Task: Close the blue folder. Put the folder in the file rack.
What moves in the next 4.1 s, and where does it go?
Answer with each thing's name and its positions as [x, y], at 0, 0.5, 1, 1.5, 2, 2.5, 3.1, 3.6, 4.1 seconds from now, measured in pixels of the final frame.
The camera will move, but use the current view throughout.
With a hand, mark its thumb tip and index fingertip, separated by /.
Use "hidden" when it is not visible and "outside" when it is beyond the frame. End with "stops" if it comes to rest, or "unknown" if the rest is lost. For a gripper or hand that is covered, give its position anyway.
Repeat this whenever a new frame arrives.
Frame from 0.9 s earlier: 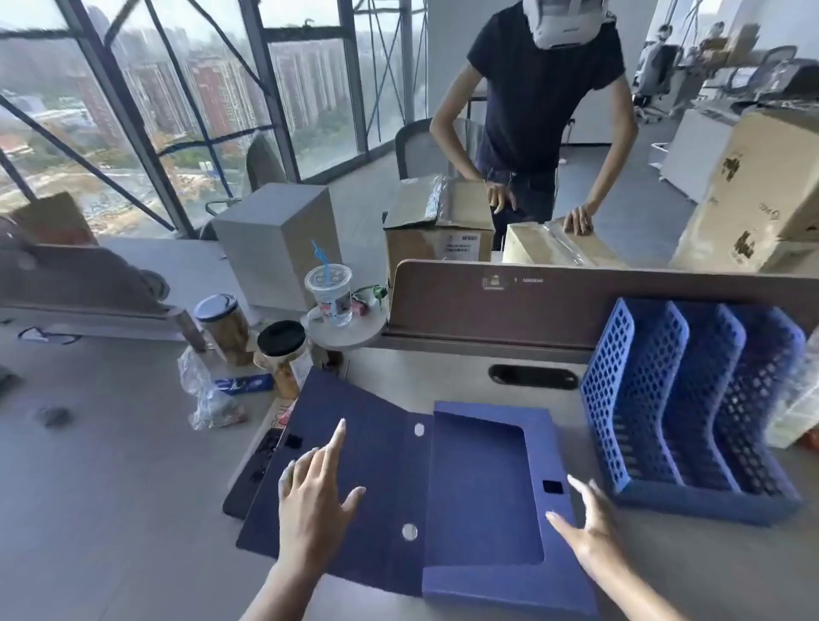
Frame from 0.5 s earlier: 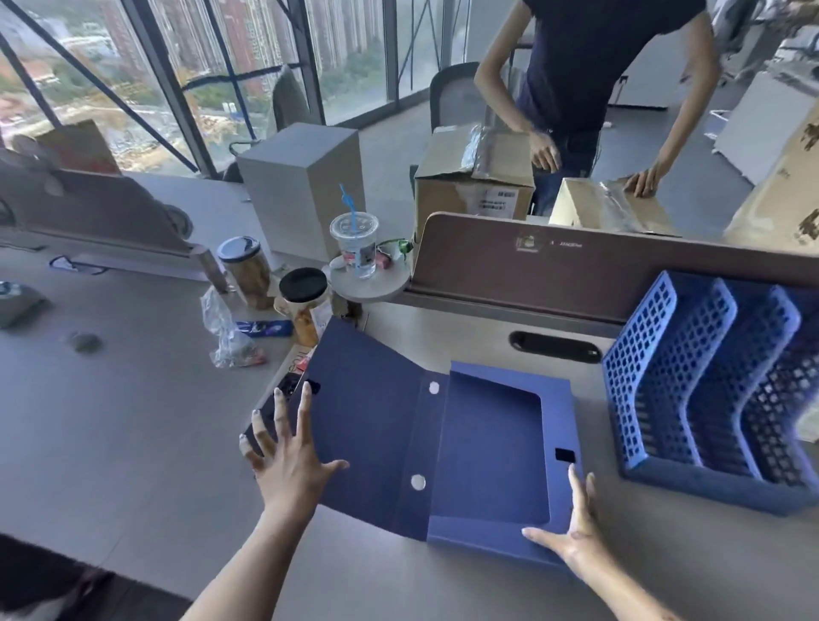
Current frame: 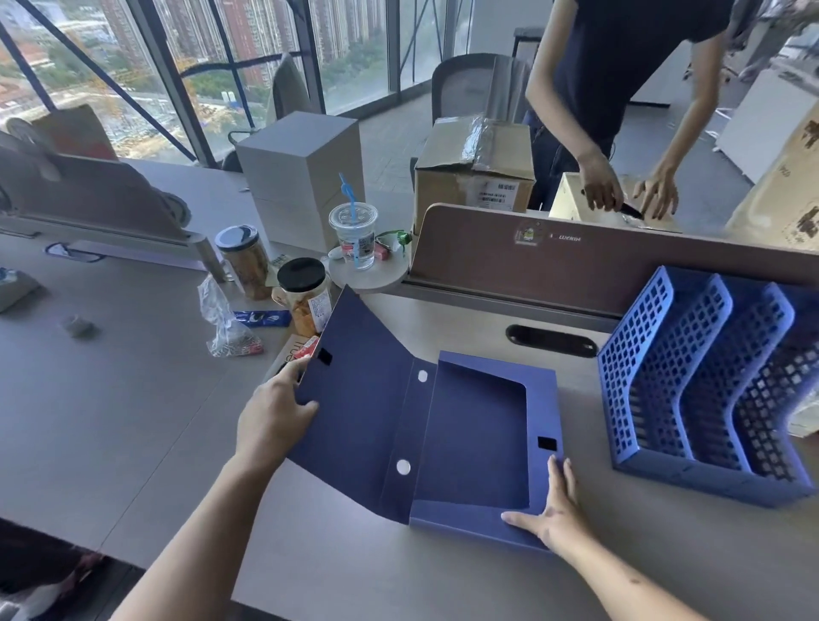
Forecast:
blue box folder: [448, 435] [465, 441] [487, 435] [493, 444] [494, 450] [492, 448] [496, 407] [590, 385] [812, 406]
left hand: [312, 404]/[309, 356] [439, 401]/[429, 365] [470, 438]/[425, 383] [483, 453]/[435, 400] [487, 457]/[446, 400] [482, 456]/[446, 399] [478, 426]/[444, 364] [563, 408]/[519, 332] outside/[734, 277]
right hand: [502, 514]/[553, 456] [498, 398]/[512, 364] [547, 451]/[557, 413] [556, 480]/[564, 447] [542, 488]/[562, 456] [550, 464]/[570, 454] [563, 416]/[581, 403] [668, 378]/[677, 358] outside

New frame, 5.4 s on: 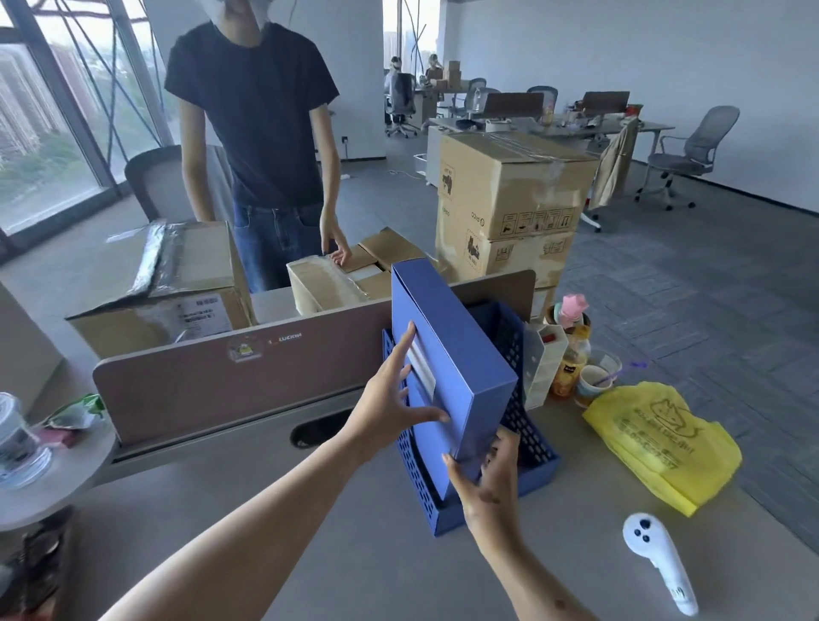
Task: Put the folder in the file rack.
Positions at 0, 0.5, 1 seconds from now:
blue box folder: [448, 382] [439, 395] [438, 400]
left hand: [452, 416]/[415, 323] [441, 443]/[409, 357] [421, 448]/[403, 381]
right hand: [445, 457]/[479, 430] [436, 483]/[467, 465] [429, 486]/[470, 446]

